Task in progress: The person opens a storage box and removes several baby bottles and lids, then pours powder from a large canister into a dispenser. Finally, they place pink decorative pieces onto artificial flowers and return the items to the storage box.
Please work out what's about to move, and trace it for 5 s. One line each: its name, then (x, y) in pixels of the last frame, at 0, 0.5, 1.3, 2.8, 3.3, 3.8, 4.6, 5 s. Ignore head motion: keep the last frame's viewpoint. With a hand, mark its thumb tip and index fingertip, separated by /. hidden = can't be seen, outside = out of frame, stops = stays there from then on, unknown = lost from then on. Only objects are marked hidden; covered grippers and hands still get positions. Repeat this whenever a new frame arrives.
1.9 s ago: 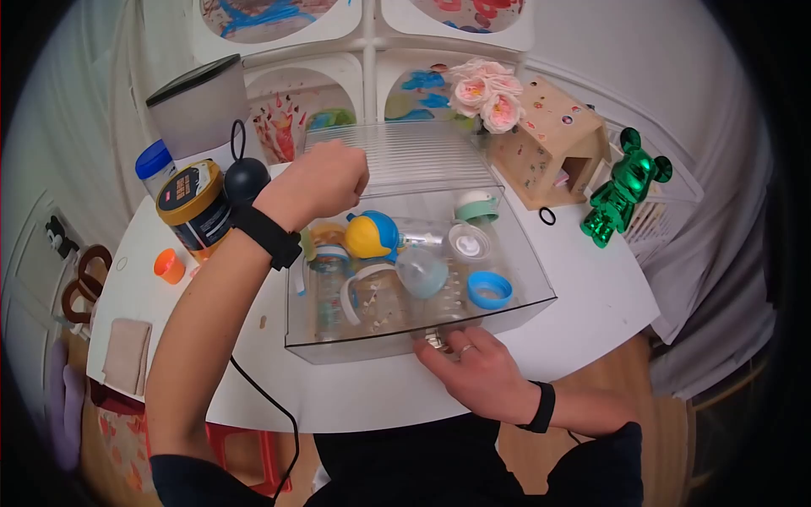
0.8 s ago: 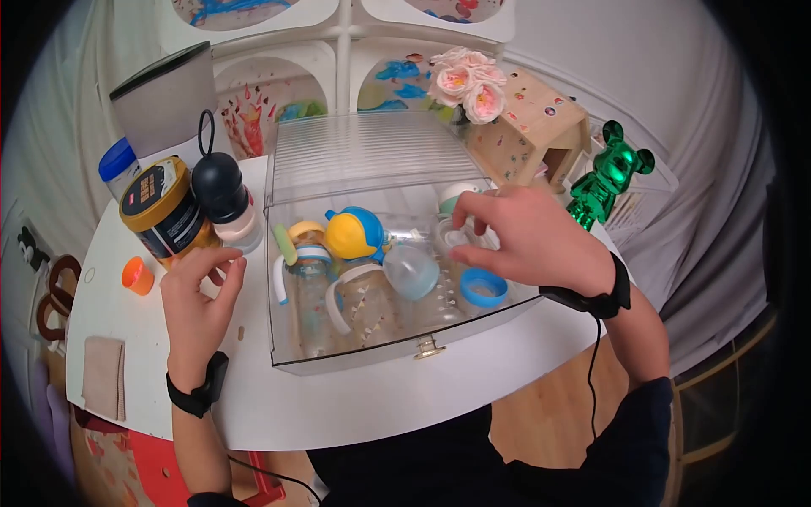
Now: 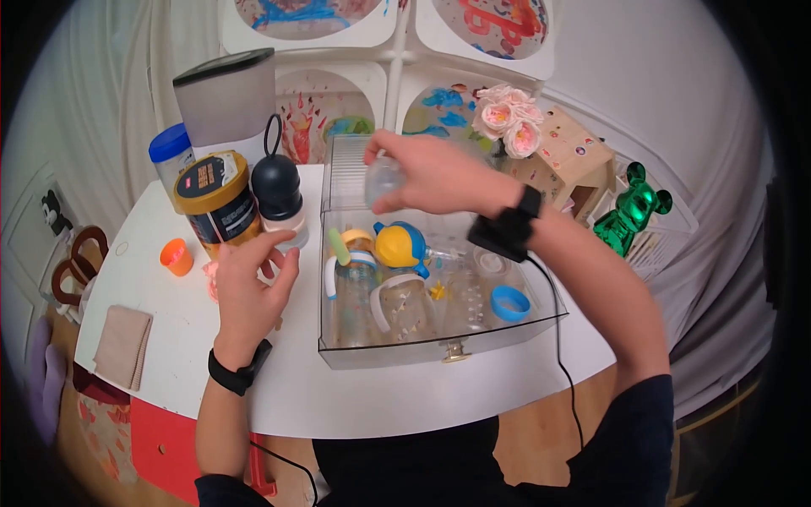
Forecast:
translucent dome bottle cap: (384, 184) (350, 181) stops
blue and yellow sippy lid: (399, 245) (399, 245) (402, 245) (397, 160) (393, 168) (404, 172) stops
left hand: (293, 255)/(291, 240) (301, 261)/(300, 255) (298, 262)/(298, 257) (307, 267)/(306, 265) (310, 272)/(310, 269) (310, 271)/(310, 268) (311, 267)/(308, 266) (333, 274)/(336, 255)
right hand: (378, 209)/(374, 159) (340, 194)/(343, 151) (426, 262)/(385, 243) (422, 165)/(381, 165) (421, 175)/(385, 158) (396, 209)/(373, 190) (337, 262)/(359, 245) (352, 244)/(366, 226)

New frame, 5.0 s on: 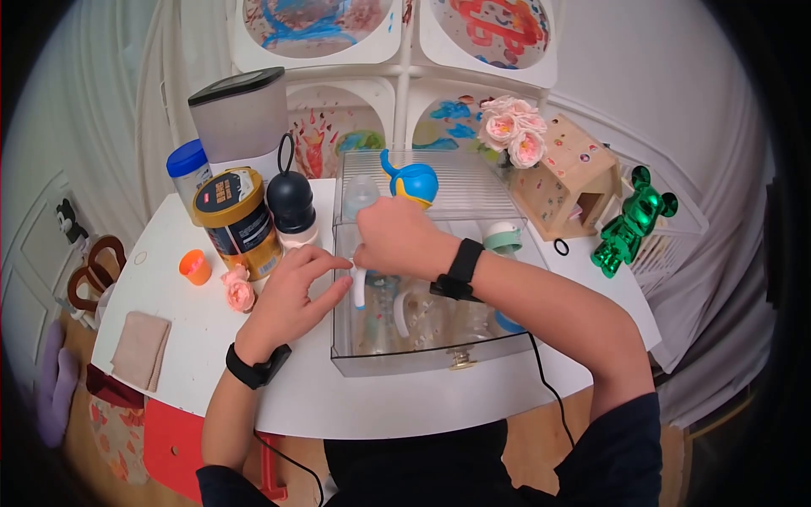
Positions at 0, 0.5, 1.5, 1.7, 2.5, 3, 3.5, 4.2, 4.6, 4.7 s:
orange straw lid with green handles: (365, 257) (377, 250) (374, 245) (374, 245) (477, 134) (523, 109) (464, 161) (463, 189) stops
left hand: (344, 283)/(346, 266) (344, 281)/(347, 268) (360, 250)/(362, 225) (368, 245)/(364, 223) (451, 120)/(466, 95) (479, 117)/(502, 85) (352, 207)/(343, 191) (369, 196)/(356, 176) (370, 203)/(364, 163) (366, 202)/(360, 161)
right hand: (362, 255)/(375, 238) (383, 247)/(388, 232) (432, 289)/(427, 258) (431, 322)/(421, 274) (512, 103)/(471, 127) (504, 90)/(515, 89) (449, 156)/(476, 138) (485, 177)/(509, 170) (492, 283)/(503, 255) (493, 276)/(504, 251)

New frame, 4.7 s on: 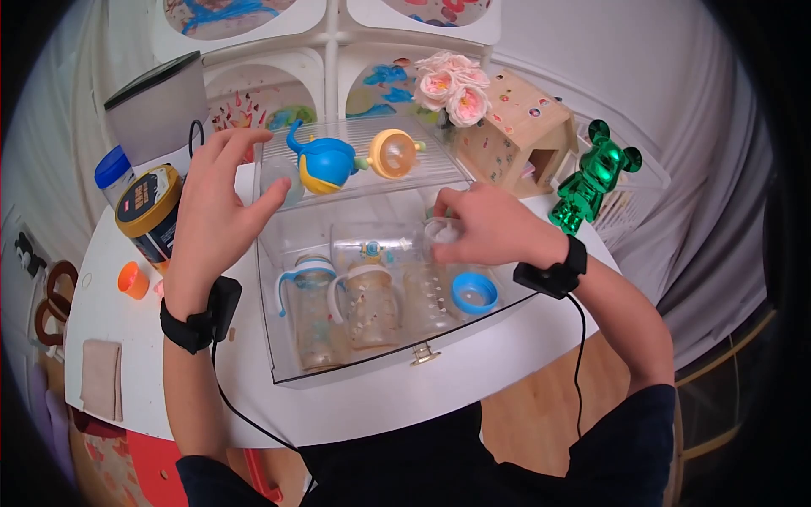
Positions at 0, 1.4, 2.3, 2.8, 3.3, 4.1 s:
white spout lid: (442, 233) (351, 113) (373, 137) stops
green and white straw lid: (442, 203) (442, 203) (442, 203) (441, 207) (439, 211) (483, 120)
left hand: (277, 183)/(266, 138) (283, 179)/(269, 137) (283, 194)/(271, 153) (290, 202)/(278, 152) (286, 206)/(271, 148) (288, 211)/(267, 150)
right hand: (437, 249)/(449, 219) (335, 127)/(367, 111) (379, 102)/(407, 101) (449, 220)/(452, 190) (459, 214)/(444, 196) (485, 110)/(466, 111)

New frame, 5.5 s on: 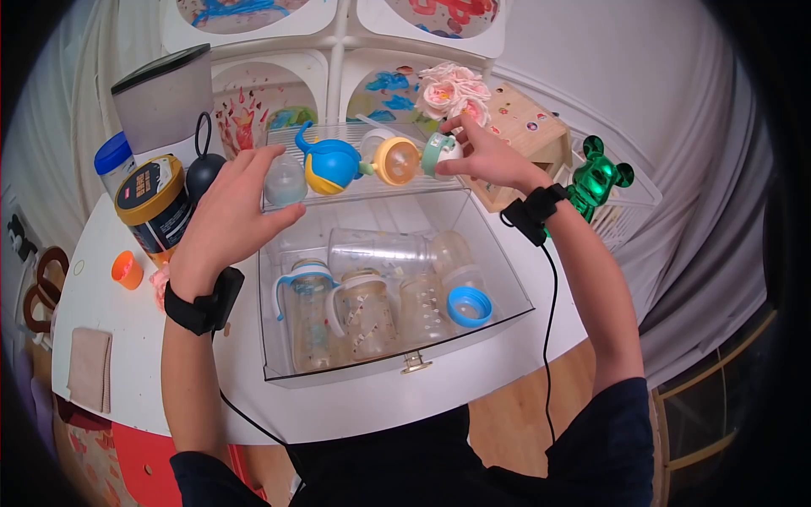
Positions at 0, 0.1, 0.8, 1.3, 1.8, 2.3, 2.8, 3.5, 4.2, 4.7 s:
blue bottle collar ring: (469, 305) (469, 305) (469, 305) (469, 305) (489, 179) (352, 109) (362, 128) hidden hidden hidden
clear bottle with cartoon print: (380, 250) (380, 250) (380, 250) (380, 250) (380, 250) (380, 250) (380, 250) (380, 250) (376, 253) (406, 215)
left hand: (294, 211)/(277, 149) (295, 212)/(278, 150) (294, 212)/(279, 150) (295, 214)/(280, 152) (292, 213)/(280, 151) (287, 211)/(272, 146) (285, 209)/(272, 143) (277, 206)/(264, 146) (275, 205)/(259, 141) (300, 205)/(296, 126)
right hand: (434, 163)/(448, 136) (441, 160)/(451, 135) (446, 137)/(449, 151) (463, 284)/(477, 263) (480, 199)/(494, 178) (342, 127)/(369, 102) (344, 122)/(383, 120) (375, 131)/(398, 133) (401, 275)/(406, 231) (394, 237)/(405, 176)

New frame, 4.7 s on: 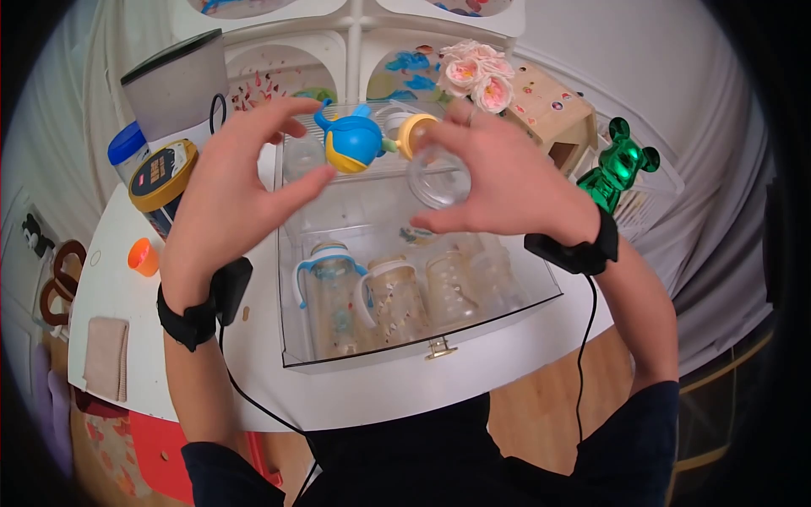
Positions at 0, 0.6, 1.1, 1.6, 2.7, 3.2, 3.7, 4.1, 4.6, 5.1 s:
clear bottle with cartoon print: (435, 190) (201, 196) (225, 236) (208, 209) stops
baby bottle with white handles: (397, 302) (397, 302) (382, 274) (192, 259) (197, 297) (184, 297) (181, 295) (188, 291) (194, 295) (194, 295)
baby bottle with blue handles: (335, 300) (335, 300) (335, 300) (335, 300) (334, 299) (275, 247) (220, 279) (221, 282) (244, 273) (244, 273)
small amber bottle with white markings: (451, 288) (451, 288) (451, 288) (451, 288) (451, 288) (451, 288) (451, 288) (451, 288) (457, 285) (566, 186)
left hand: (321, 181)/(314, 100) (224, 214)/(194, 179) (246, 259)/(210, 225) (195, 257)/(169, 213) (204, 315)/(171, 273) (193, 303)/(155, 284) (193, 300)/(152, 282) (202, 296)/(160, 276) (327, 341)/(292, 294) (385, 363)/(353, 353)
right hand: (421, 215)/(431, 151) (362, 244)/(386, 208) (384, 258)/(415, 228) (204, 261)/(217, 207) (318, 283)/(350, 254) (295, 208)/(354, 159) (213, 270)/(222, 239) (228, 268)/(239, 234) (441, 268)/(466, 250) (560, 186)/(588, 178)

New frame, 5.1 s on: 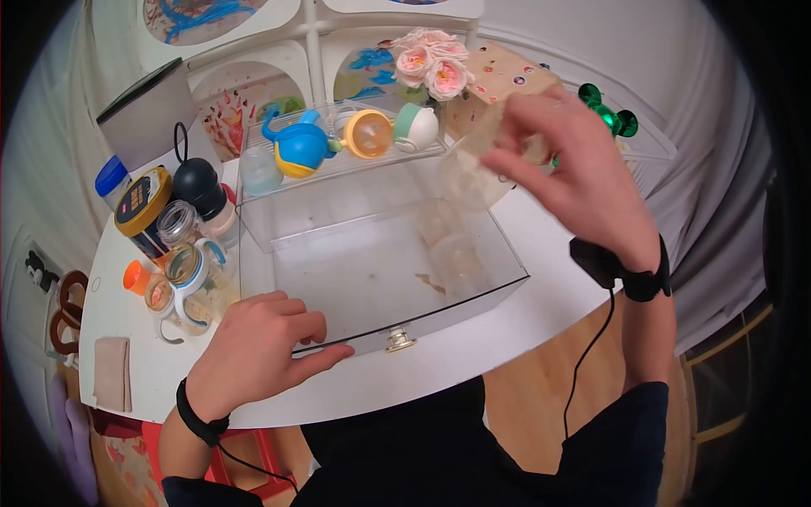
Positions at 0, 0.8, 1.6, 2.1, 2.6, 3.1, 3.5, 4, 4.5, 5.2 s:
small amber bottle with white markings: (488, 158) (509, 202) stops
frosted white baby bottle: (459, 265) (459, 265) (449, 274) (502, 249) (562, 218) (535, 227) stops
tall amber baby bottle: (438, 224) (438, 224) (411, 237) (313, 255) (164, 314) (297, 316) (555, 343) (582, 257) (567, 246) (562, 256)
left hand: (340, 356)/(310, 347) (341, 355)/(315, 350) (346, 356)/(318, 342) (352, 298)/(286, 210) (180, 378)/(114, 305) (322, 412)/(239, 280) (503, 413)/(506, 307) (383, 352)/(372, 322) (394, 353)/(374, 339) (399, 340)/(382, 328)
right hand: (493, 160)/(525, 146) (505, 204)/(511, 189) (419, 275)/(396, 215) (393, 231)/(282, 195) (560, 216)/(572, 152) (526, 234)/(544, 192) (554, 414)/(575, 261) (576, 253)/(596, 226) (555, 254)/(575, 210) (528, 200)/(534, 165)

